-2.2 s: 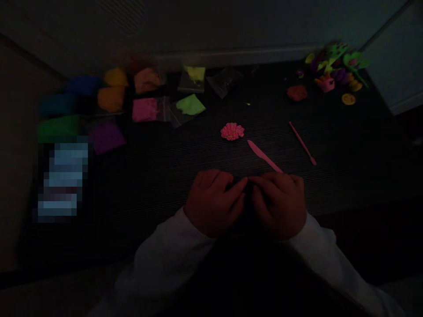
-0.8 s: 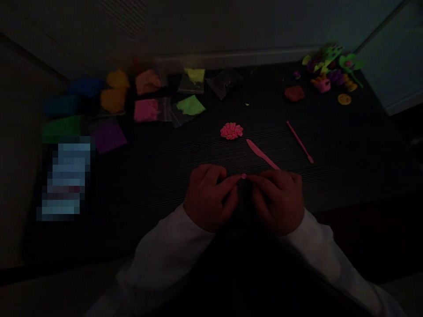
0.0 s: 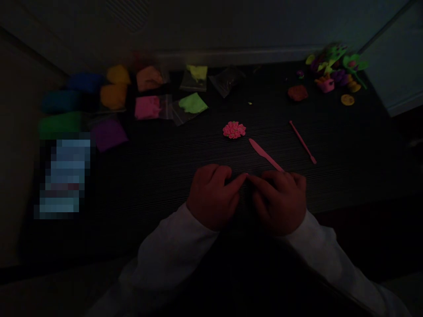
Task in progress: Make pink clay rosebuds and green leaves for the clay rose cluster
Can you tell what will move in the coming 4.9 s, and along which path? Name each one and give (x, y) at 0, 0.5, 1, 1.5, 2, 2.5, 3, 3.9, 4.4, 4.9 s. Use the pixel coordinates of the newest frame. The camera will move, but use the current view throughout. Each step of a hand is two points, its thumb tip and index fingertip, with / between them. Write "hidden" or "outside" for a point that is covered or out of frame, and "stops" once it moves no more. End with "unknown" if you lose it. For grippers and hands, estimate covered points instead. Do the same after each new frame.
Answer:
left hand: (237, 189)/(246, 175) (237, 189)/(246, 174) (239, 189)/(247, 174) (237, 189)/(247, 175) (239, 190)/(246, 176) (238, 189)/(246, 176) (238, 189)/(246, 176) (237, 188)/(247, 175) (239, 190)/(250, 174) (244, 195)/(249, 176)

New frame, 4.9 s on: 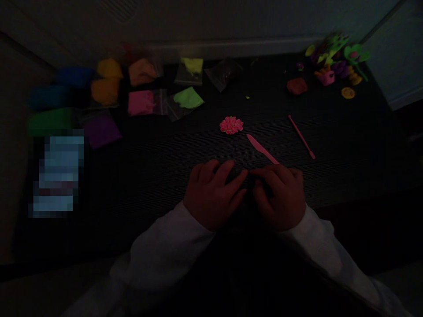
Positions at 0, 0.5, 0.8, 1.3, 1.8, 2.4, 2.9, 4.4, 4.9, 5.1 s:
small pink clay petal: hidden hidden hidden hidden (215, 170) (221, 205) (220, 210) (229, 213) stops
left hand: (241, 192)/(246, 173) (236, 190)/(240, 169) (237, 189)/(240, 170) (235, 189)/(239, 170) (211, 185)/(216, 169) (196, 223)/(215, 203) (208, 216)/(216, 214) (225, 221)/(227, 214) stops
right hand: (256, 183)/(251, 173) (258, 183)/(252, 171) (257, 183)/(252, 173) (259, 182)/(253, 170) (260, 183)/(255, 170) (226, 214)/(222, 206) (234, 221)/(224, 217) (233, 222)/(232, 217) (227, 218)/(228, 218) (227, 220)/(227, 219)

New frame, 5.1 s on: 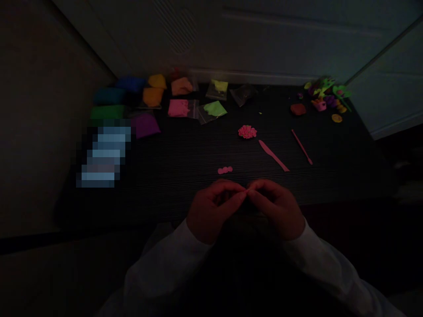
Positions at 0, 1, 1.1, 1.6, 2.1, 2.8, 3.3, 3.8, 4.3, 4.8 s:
small pink clay petal: (247, 190) (246, 185) (245, 179) (237, 171) (237, 171) (238, 171) (234, 169) stops
left hand: (245, 194)/(244, 193) (239, 186)/(240, 183) (228, 182)/(230, 177) (229, 184)/(230, 172) (229, 183)/(229, 170) (230, 184)/(230, 169) (230, 183)/(233, 168) (230, 183)/(233, 167) (225, 183)/(227, 176) (229, 183)/(231, 169)
right hand: (248, 194)/(247, 196) (253, 186)/(252, 188) (251, 179)/(249, 180) (239, 169)/(239, 168) (239, 169)/(239, 169) (238, 170)/(240, 170) (243, 171)/(242, 167) (245, 173)/(239, 167) (242, 174)/(237, 169) (238, 176)/(234, 170)

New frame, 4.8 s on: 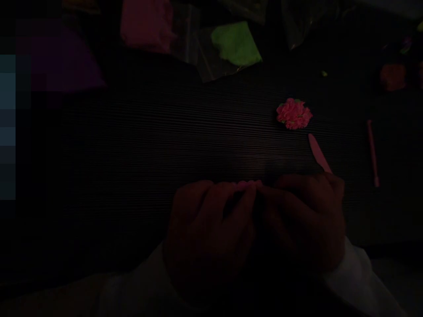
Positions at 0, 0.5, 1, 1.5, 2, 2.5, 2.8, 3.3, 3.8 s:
thin pink sculpting stick: (373, 153) (373, 153) (373, 153) (373, 153) (372, 153) (365, 190) (261, 227) (258, 220) (259, 221)
left hand: (248, 212)/(254, 188) (250, 214)/(261, 185) (247, 215)/(254, 191) (219, 214)/(229, 189) (221, 207)/(226, 184) (216, 213)/(222, 197) (212, 220)/(218, 204) (221, 226)/(222, 211) (220, 224)/(222, 206)
right hand: (265, 202)/(259, 188) (281, 200)/(273, 184) (287, 198)/(277, 182) (296, 202)/(296, 181) (367, 163)/(373, 158) (356, 214)/(363, 200) (263, 236)/(260, 226) (262, 229)/(260, 222) (263, 228)/(262, 223)

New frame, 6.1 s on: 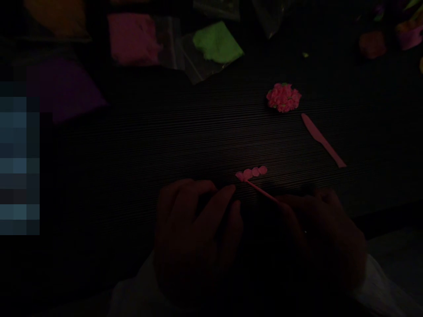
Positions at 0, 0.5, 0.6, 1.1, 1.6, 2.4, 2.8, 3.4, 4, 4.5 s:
thin pink sculpting stick: (276, 201) (347, 131) (358, 120) (345, 134) stops
left hand: (233, 206)/(235, 191) (232, 205)/(237, 182) (232, 205)/(236, 182) (232, 206)/(238, 184) (232, 206)/(236, 182) (234, 206)/(240, 183) (235, 206)/(240, 183) (234, 207)/(241, 182) (236, 208)/(243, 182) (234, 202)/(239, 185)

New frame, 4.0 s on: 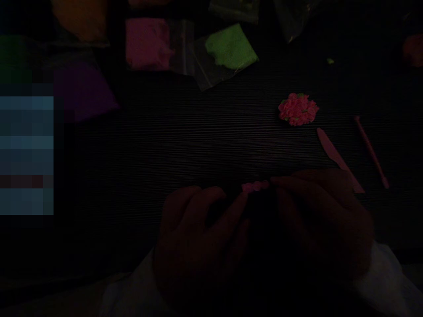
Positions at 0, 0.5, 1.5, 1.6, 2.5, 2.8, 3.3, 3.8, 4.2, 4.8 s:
left hand: (234, 222)/(243, 197) (232, 216)/(239, 200) (235, 208)/(241, 191) (236, 209)/(240, 190) (234, 203)/(237, 188) (233, 204)/(237, 191) (233, 206)/(238, 192) (232, 209)/(239, 197) (235, 217)/(241, 201) (227, 213)/(240, 195)
right hand: (282, 195)/(275, 181) (273, 197)/(269, 176) (284, 186)/(272, 176) (284, 187)/(271, 177) (289, 183)/(276, 176) (290, 182)/(276, 174) (278, 176)/(278, 156) unknown

